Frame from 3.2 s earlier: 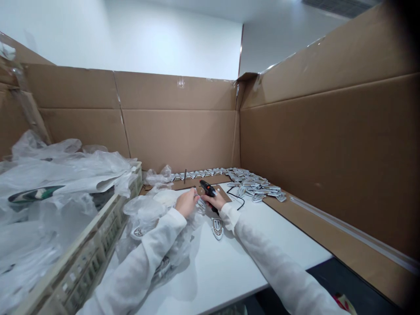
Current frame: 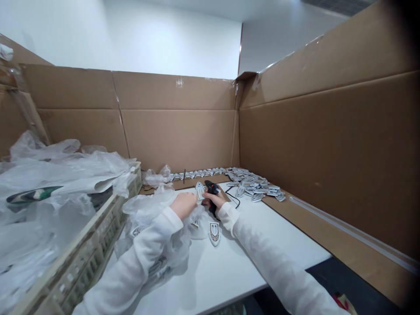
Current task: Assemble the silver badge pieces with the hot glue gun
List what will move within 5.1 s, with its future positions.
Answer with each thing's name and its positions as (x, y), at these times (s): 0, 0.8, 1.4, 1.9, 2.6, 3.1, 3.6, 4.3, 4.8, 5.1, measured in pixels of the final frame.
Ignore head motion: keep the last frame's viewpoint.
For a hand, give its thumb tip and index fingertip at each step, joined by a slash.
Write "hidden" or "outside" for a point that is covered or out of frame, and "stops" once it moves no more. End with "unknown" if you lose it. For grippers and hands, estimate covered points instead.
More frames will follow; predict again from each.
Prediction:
black and orange hot glue gun: (212, 190) (211, 185) (211, 187) (208, 189) (208, 186) (205, 190) (211, 185) (205, 192) (200, 198) (200, 198)
silver shield badge: (200, 191) (202, 188) (201, 190) (198, 191) (196, 185) (183, 185) (194, 189) (186, 191) stops
large clear plastic bag of badges: (165, 245) (139, 234) (136, 231) stops
left hand: (197, 204)/(195, 204) (174, 223)/(176, 210) (207, 225)/(210, 217) (177, 218)/(186, 215) (197, 190)/(198, 190) (186, 189)/(185, 190) (198, 192)/(194, 188) (189, 189)/(188, 192) (188, 190)/(186, 189) (189, 190)/(186, 189)
right hand: (201, 194)/(206, 192) (206, 190)/(207, 189) (205, 191)/(206, 191) (202, 192)/(203, 192) (201, 190)/(204, 190) (199, 193)/(202, 195) (204, 188)/(206, 188) (199, 193)/(201, 195) (196, 199)/(201, 204) (196, 198)/(199, 202)

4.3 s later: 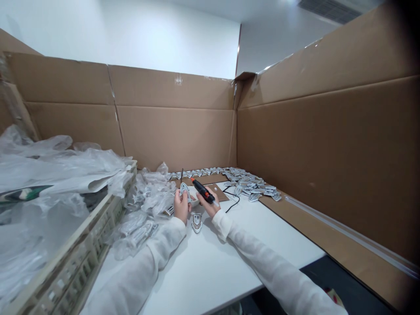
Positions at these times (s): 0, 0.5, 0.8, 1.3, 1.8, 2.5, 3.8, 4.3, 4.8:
black and orange hot glue gun: (203, 192) (198, 198) (199, 198) (199, 197) (200, 196) (204, 194) (202, 195) (208, 187) (238, 178)
silver shield badge: (184, 191) (183, 189) (184, 189) (184, 189) (183, 189) (184, 191) hidden (196, 196) (222, 180)
right hand: (198, 193)/(200, 195) (194, 199)/(199, 204) (194, 198)/(198, 202) (195, 196)/(198, 201) (195, 196)/(198, 201) (200, 194)/(201, 199) (198, 194)/(200, 200) (199, 191)/(202, 194) (228, 178)/(230, 180)

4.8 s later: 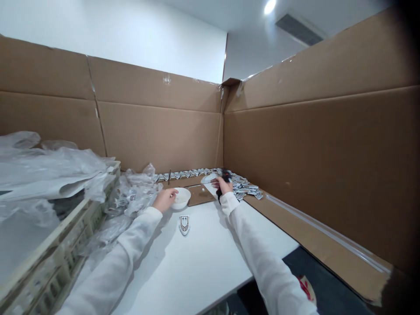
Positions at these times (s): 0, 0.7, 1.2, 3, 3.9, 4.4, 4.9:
black and orange hot glue gun: (224, 179) (194, 190) (191, 192) (202, 186) (202, 185) (211, 182) (207, 180)
silver shield badge: (184, 225) (184, 225) (184, 225) (184, 225) (206, 242) (202, 211) (191, 188)
left hand: (174, 195)/(179, 192) (180, 201)/(180, 204) unknown
right hand: (215, 179)/(217, 181) (191, 196)/(191, 193) (189, 199)/(188, 195) (195, 188)/(196, 190) (195, 188)/(196, 190) (203, 181)/(203, 184) (200, 181)/(202, 181)

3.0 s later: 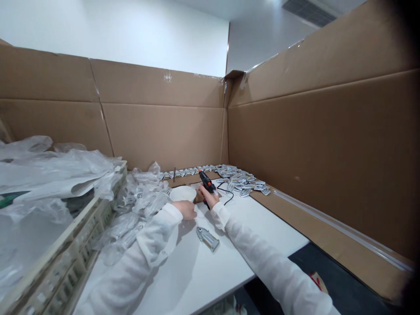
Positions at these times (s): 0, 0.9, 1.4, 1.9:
black and orange hot glue gun: (207, 183) (206, 182) (216, 178) (211, 177)
silver shield badge: (208, 238) (212, 238) (207, 207) (195, 185)
left hand: (197, 219)/(192, 220) (219, 236)/(207, 221) (207, 210)/(209, 208) (192, 183)/(193, 185)
right hand: (199, 185)/(201, 187) (199, 185)/(200, 187) (207, 178)/(208, 180) (204, 178)/(206, 178)

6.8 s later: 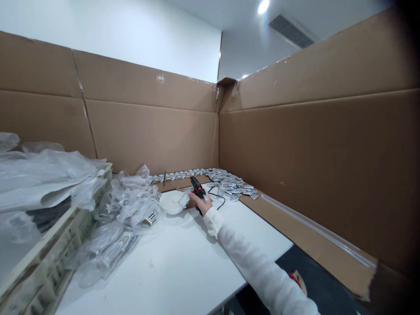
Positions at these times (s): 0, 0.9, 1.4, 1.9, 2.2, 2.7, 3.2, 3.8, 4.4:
black and orange hot glue gun: (198, 188) (210, 192) (212, 200) (212, 202) (211, 202) (211, 202) (211, 202) (219, 194) (212, 202)
silver shield badge: (185, 199) (201, 206) (196, 209) (196, 211) (196, 211) (196, 210) (196, 209) (198, 206) (198, 212)
right hand: (189, 193)/(192, 193) (205, 196)/(207, 201) (212, 193)/(211, 206) (210, 195)/(213, 209) (210, 195)/(213, 209) (210, 196)/(214, 210) (210, 196)/(215, 211) (217, 189)/(217, 202) (212, 196)/(214, 211)

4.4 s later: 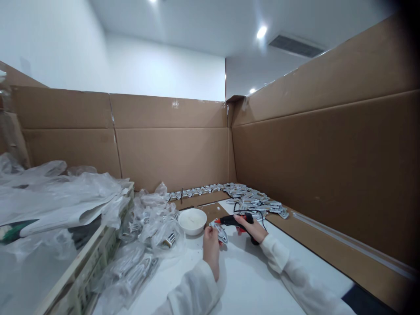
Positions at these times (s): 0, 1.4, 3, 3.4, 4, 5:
black and orange hot glue gun: (235, 220) (237, 215) (264, 200) (216, 196) (210, 209) (221, 200)
small clear plastic bag with a badge: (167, 235) (167, 235) (169, 238) (170, 231) (190, 207) (198, 215)
left hand: (218, 226)/(217, 231) (218, 228)/(216, 231) (173, 222)/(172, 223) (169, 223)/(171, 220) (179, 190)/(177, 187) (196, 204)/(198, 201)
right hand: (234, 214)/(238, 231) (233, 213)/(238, 225) (256, 199)/(257, 198) (210, 202)/(211, 202) (196, 215)/(197, 212) (211, 200)/(215, 201)

